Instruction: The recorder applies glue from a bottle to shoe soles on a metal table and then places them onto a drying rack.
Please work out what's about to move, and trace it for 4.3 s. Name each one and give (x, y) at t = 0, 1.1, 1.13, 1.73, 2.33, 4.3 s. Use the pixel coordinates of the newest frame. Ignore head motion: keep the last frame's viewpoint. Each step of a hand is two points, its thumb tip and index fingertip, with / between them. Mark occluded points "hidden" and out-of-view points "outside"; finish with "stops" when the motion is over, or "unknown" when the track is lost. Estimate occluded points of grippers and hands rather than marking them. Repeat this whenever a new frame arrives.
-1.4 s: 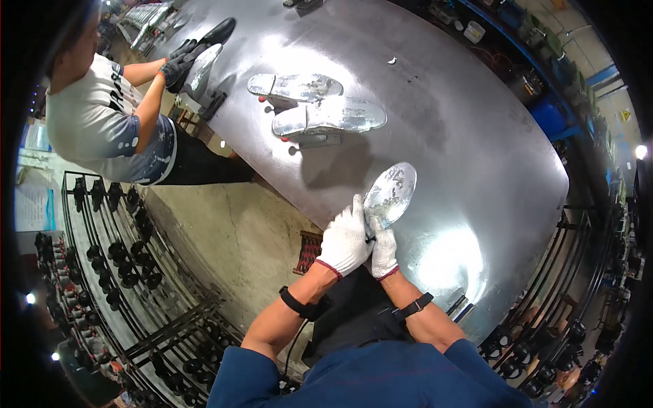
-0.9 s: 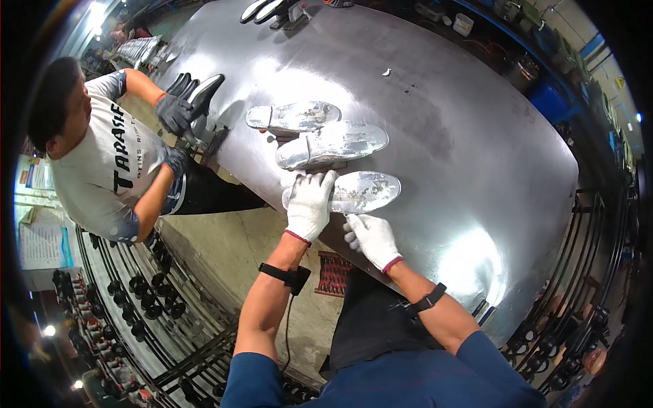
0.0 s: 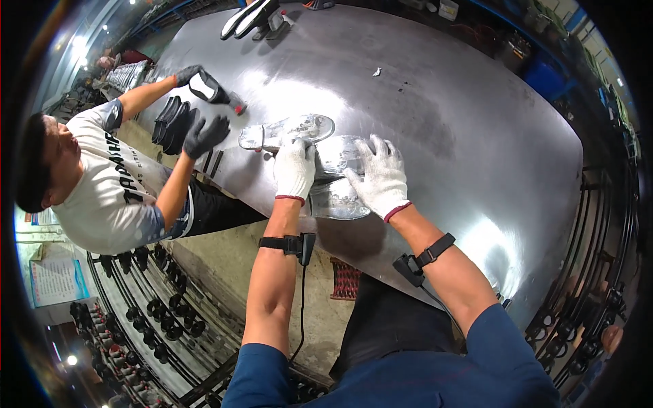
silver metal shoe last: (334, 157) (327, 163) (326, 163) (321, 165) (324, 165) (332, 154)
left hand: (311, 148)/(303, 149) (312, 140)/(306, 143) (311, 141)/(305, 144) (313, 149)/(311, 147) (299, 148)/(297, 147) (425, 308)/(414, 303)
right hand: (350, 172)/(361, 142) (325, 172)/(323, 144) (326, 172)/(324, 144) (329, 172)/(321, 140) (318, 176)/(319, 146) (423, 299)/(422, 295)

